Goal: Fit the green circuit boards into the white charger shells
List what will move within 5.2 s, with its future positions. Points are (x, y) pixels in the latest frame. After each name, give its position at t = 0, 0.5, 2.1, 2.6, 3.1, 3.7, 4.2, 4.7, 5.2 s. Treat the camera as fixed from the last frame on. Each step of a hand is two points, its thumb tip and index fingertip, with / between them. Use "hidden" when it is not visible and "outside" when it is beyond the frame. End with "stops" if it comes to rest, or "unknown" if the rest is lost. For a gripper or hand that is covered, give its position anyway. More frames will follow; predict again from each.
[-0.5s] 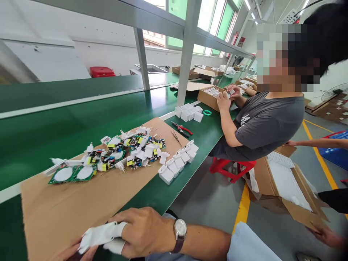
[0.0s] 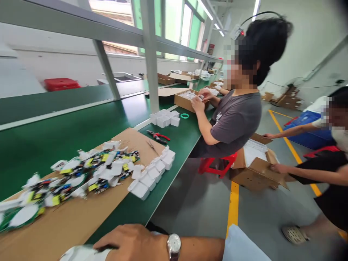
white charger with plug cap: (82, 255) (121, 206) (132, 195) stops
right hand: outside (127, 233)/(122, 223) (58, 204)/(68, 195) (62, 194)/(64, 193) unknown

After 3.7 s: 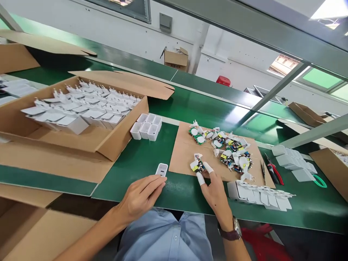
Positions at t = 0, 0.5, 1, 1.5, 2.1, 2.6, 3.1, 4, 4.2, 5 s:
white charger shell: (162, 171) (163, 170) (165, 169) (165, 169) (165, 169) (168, 174) (171, 180) (178, 191) stops
green circuit board with plug cap: (197, 165) (193, 172) (193, 178) (194, 184) (187, 194) (193, 191) (198, 188) (194, 191) (191, 191) (189, 190)
left hand: (161, 183)/(167, 180) (175, 181)/(178, 176) (199, 182)/(194, 172) (196, 187)/(194, 174) (185, 191)/(186, 181) unknown

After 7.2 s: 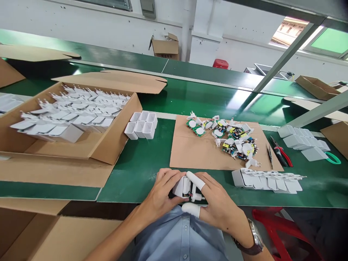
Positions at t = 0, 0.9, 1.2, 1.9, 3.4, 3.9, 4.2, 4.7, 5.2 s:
white charger shell: (182, 187) (186, 171) (187, 179) (192, 180) (195, 181) (197, 178) (193, 181) (195, 181) (200, 182)
left hand: (187, 192)/(187, 173) (205, 187)/(194, 161) (202, 179)/(195, 164) (185, 172)/(188, 170) (187, 188)/(188, 176) (195, 182)/(199, 182) (190, 186)/(194, 190) (197, 195)/(194, 165) (203, 187)/(200, 164)

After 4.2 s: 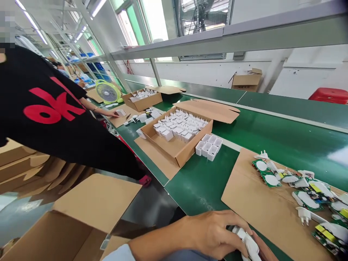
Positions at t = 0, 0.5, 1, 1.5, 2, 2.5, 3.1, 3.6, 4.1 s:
white charger shell: (246, 243) (255, 245) (265, 255) outside outside outside (259, 259) (246, 234) (237, 217)
left hand: (240, 246)/(245, 256) outside/(257, 224) outside/(269, 230) outside/(282, 249) outside/(272, 243) outside/(272, 243) outside/(246, 228) unknown

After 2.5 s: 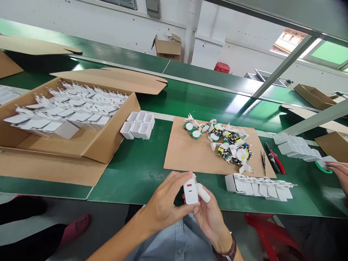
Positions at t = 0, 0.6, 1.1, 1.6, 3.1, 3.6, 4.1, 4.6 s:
white charger shell: (191, 191) (186, 190) (179, 180) (173, 172) (166, 166) stops
green circuit board with plug cap: hidden hidden hidden (196, 190) (192, 194) (187, 204) (188, 209) (189, 209)
metal tweezers: (264, 162) (264, 162) (264, 162) (264, 162) (298, 146) (232, 228) (229, 226) (227, 226)
left hand: (192, 196)/(194, 174) (180, 200)/(181, 176) unknown

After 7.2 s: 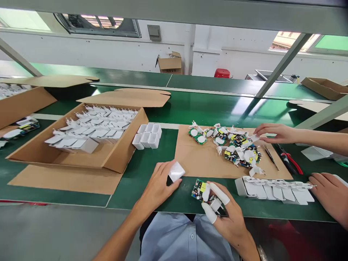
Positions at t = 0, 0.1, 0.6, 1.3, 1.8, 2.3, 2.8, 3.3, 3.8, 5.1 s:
white charger shell: (176, 173) (181, 179) (182, 188) (186, 194) (186, 194) (185, 194) (187, 194) (190, 194) (192, 191) (191, 199)
green circuit board with plug cap: (201, 191) (204, 192) (200, 191) (195, 195) (195, 193) (194, 193) (191, 193) hidden hidden hidden
left hand: (178, 179)/(177, 162) (178, 186)/(181, 168) (184, 194)/(180, 180) (186, 194)/(194, 181) (187, 193)/(194, 181) (187, 192)/(193, 181) (191, 199)/(193, 180) (187, 201)/(186, 174) (182, 189)/(185, 187) (208, 220)/(192, 183)
right hand: (210, 202)/(211, 184) (211, 205)/(215, 186) (208, 205)/(211, 185) (205, 208)/(204, 184) (204, 203)/(202, 179) (203, 202)/(199, 178) (198, 204)/(194, 180) (201, 203)/(191, 196) (200, 199)/(194, 187) (198, 195)/(192, 192)

